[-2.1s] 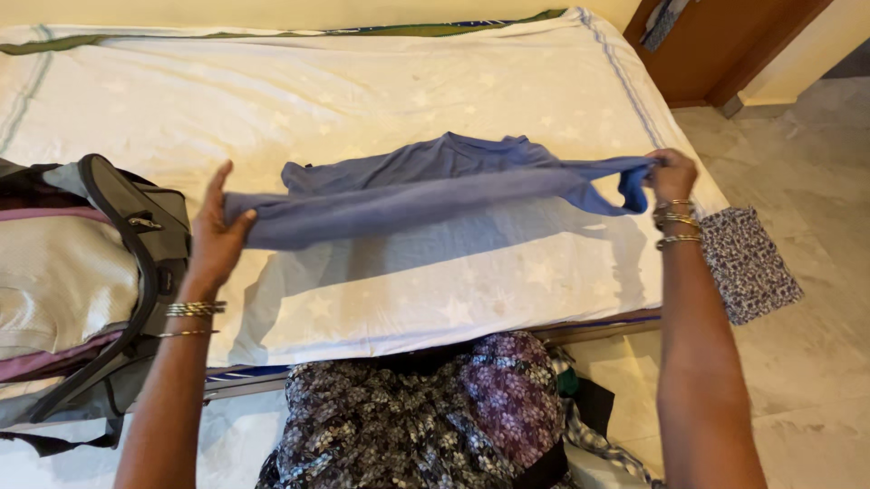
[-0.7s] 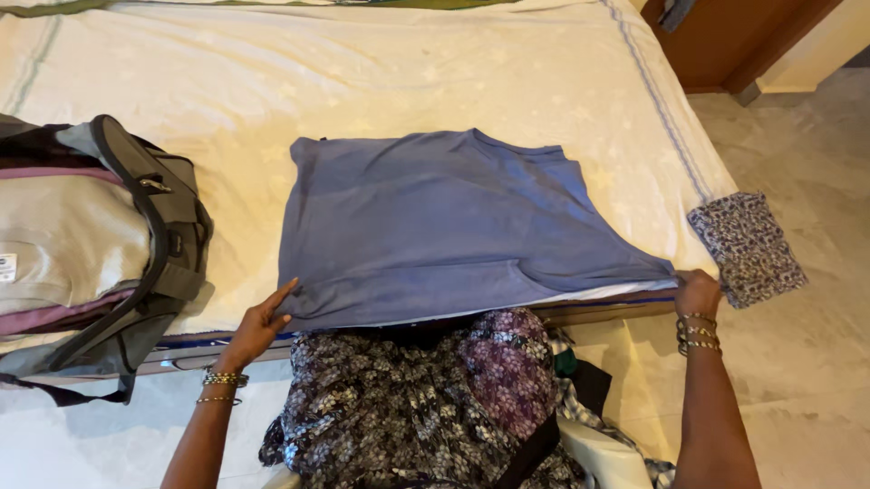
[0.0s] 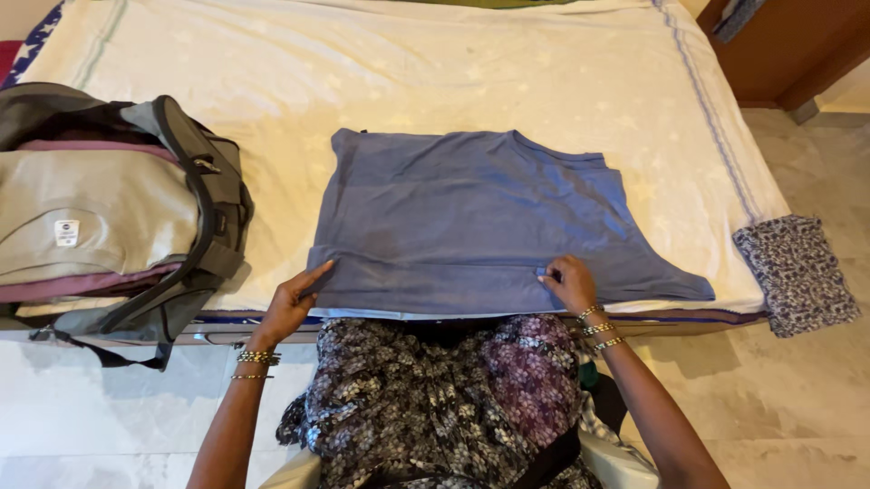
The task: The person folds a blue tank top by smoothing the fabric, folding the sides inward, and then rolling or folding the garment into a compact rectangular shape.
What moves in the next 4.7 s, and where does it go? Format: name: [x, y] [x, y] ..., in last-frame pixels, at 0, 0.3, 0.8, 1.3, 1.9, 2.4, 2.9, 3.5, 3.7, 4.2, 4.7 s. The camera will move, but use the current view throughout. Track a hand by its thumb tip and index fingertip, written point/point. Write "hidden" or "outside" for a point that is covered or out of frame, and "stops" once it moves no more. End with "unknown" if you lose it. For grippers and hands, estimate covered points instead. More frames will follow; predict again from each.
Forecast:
blue tank top: [483, 225] [483, 223] [482, 223] [480, 229] [474, 226] [478, 228] [475, 233] [469, 238] [464, 235] [480, 226] [477, 233]
left hand: [313, 300]/[330, 262] [312, 303]/[326, 259] [311, 295]/[313, 253] [369, 279]/[363, 251] [371, 270]/[360, 241] [364, 263]/[360, 259] [363, 247]/[359, 242] [444, 270]/[442, 241] [411, 264]/[399, 236] [341, 268]/[327, 249] [377, 288]/[366, 266]
right hand: [542, 278]/[554, 273] [552, 264]/[560, 264] [543, 265]/[557, 263] [495, 280]/[497, 277] [493, 271]/[499, 270] [496, 269]/[501, 266] [498, 269]/[507, 267] [497, 270]/[507, 269] [498, 270]/[505, 270] [496, 273]/[502, 271] [491, 293]/[503, 268]

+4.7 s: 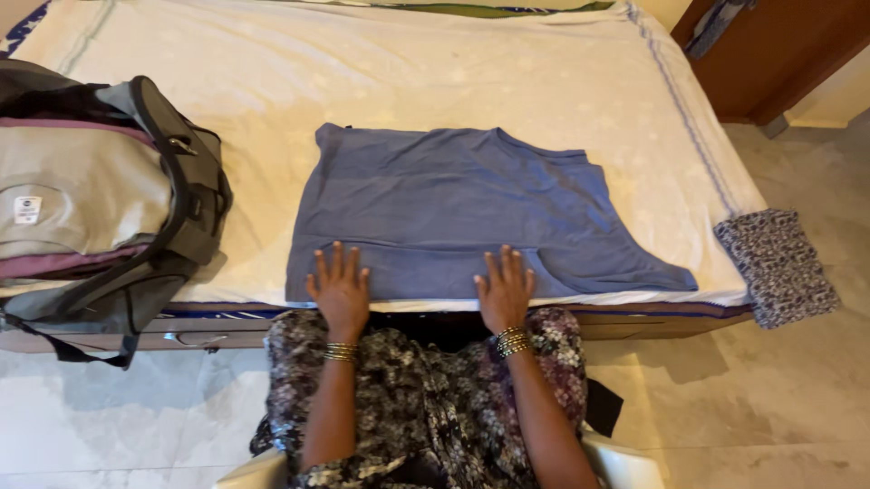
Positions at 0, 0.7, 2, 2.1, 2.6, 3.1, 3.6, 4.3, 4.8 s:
left hand: [365, 269]/[354, 247] [318, 263]/[298, 243] [380, 204]/[365, 178] [376, 198]/[362, 172] [340, 144]/[310, 136] [326, 135]/[315, 135] [319, 133]/[304, 116] [314, 129]/[297, 116] [310, 128]/[296, 117]
right hand: [478, 277]/[490, 251] [526, 252]/[546, 248] [502, 205]/[522, 177] [507, 203]/[520, 179] [602, 159]/[615, 162] [606, 144]/[623, 148] [602, 127]/[606, 132] [595, 134]/[590, 127] [621, 124]/[625, 120]

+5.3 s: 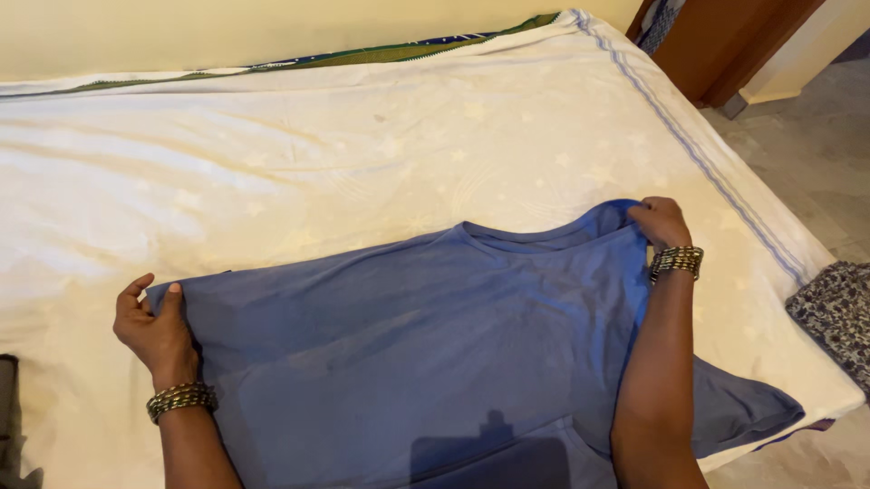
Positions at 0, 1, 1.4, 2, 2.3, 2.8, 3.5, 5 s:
blue tank top: [435, 374] [438, 375] [441, 374] [447, 375] [458, 374] [441, 365] [448, 368] [475, 462]
left hand: [181, 287]/[154, 276] [173, 283]/[159, 276] [195, 295]/[151, 283] [162, 306]/[167, 299] [178, 290]/[182, 277] [179, 275]/[175, 260] [189, 279]/[175, 259] [154, 470]/[168, 461]
right hand: [630, 214]/[635, 218] [648, 210]/[651, 205] [510, 219]/[508, 213] [479, 226]/[486, 225] [476, 226]/[483, 221] [481, 218]/[487, 214] [487, 219]/[488, 219] [555, 372]/[559, 364]

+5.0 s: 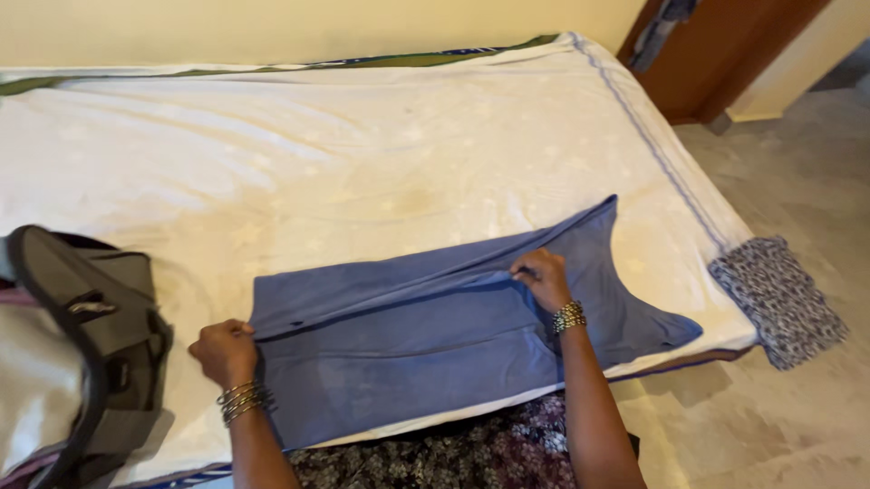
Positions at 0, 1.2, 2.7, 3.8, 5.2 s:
left hand: [240, 332]/[249, 327] [500, 320]/[493, 289] [485, 317]/[498, 301] [414, 277]/[414, 270] [273, 311]/[249, 316]
right hand: [512, 277]/[515, 270] [579, 212]/[599, 200] [613, 233]/[623, 224] [486, 309]/[491, 296] [500, 294]/[516, 297]

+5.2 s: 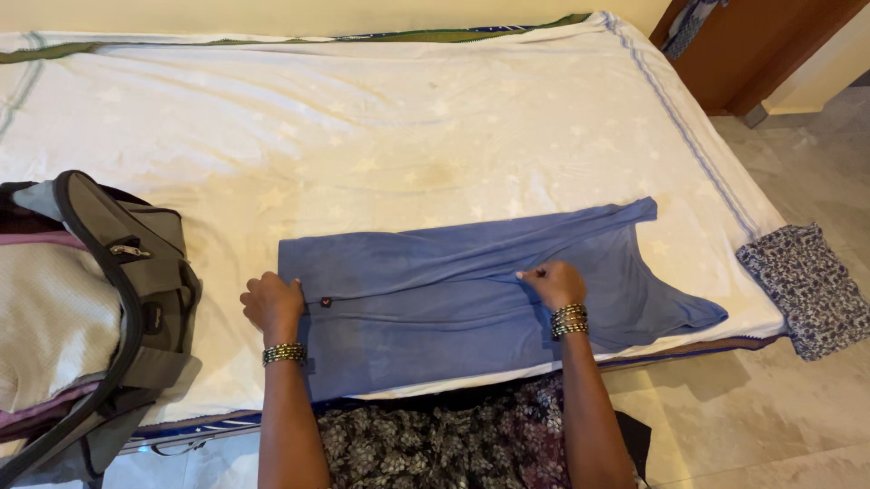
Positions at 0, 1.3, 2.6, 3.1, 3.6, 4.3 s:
left hand: [297, 282]/[275, 285] [290, 290]/[277, 292] [261, 239]/[255, 248] [262, 244]/[255, 252] [273, 304]/[262, 303] [307, 275]/[281, 263]
right hand: [518, 276]/[534, 280] [531, 266]/[531, 261] [521, 272]/[518, 267] [529, 265]/[527, 256] [529, 277]/[521, 260] [545, 262]/[545, 252]

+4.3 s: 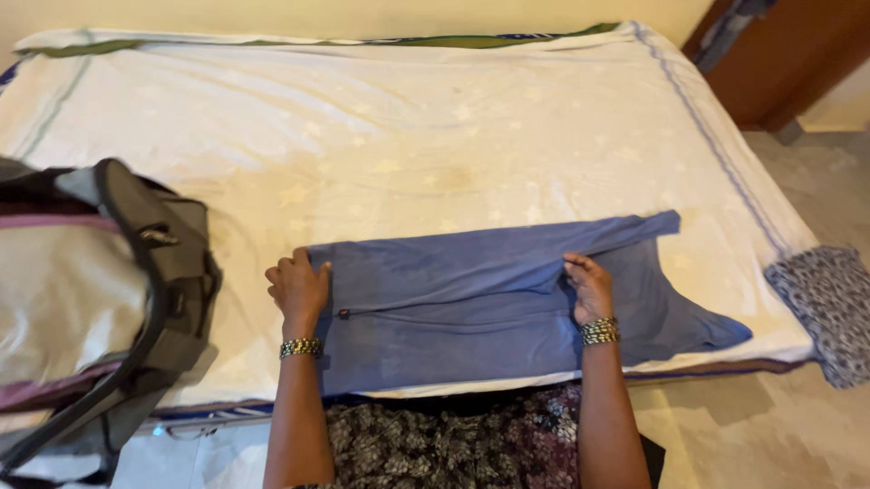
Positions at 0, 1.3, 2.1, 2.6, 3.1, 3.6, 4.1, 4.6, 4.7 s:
left hand: [330, 269]/[306, 255] [383, 259]/[349, 234] [392, 269]/[364, 244] [366, 324]/[336, 302] [374, 350]/[331, 330] [380, 363]/[355, 335] [389, 381]/[361, 350] [400, 385]/[386, 356] [395, 379]/[384, 352]
right hand: [565, 268]/[566, 258] [520, 269]/[539, 244] [483, 274]/[499, 245] [478, 285]/[492, 256] [481, 347]/[498, 313] [479, 376]/[499, 336] [479, 385]/[498, 348] [477, 376]/[484, 345] [495, 359]/[507, 331]

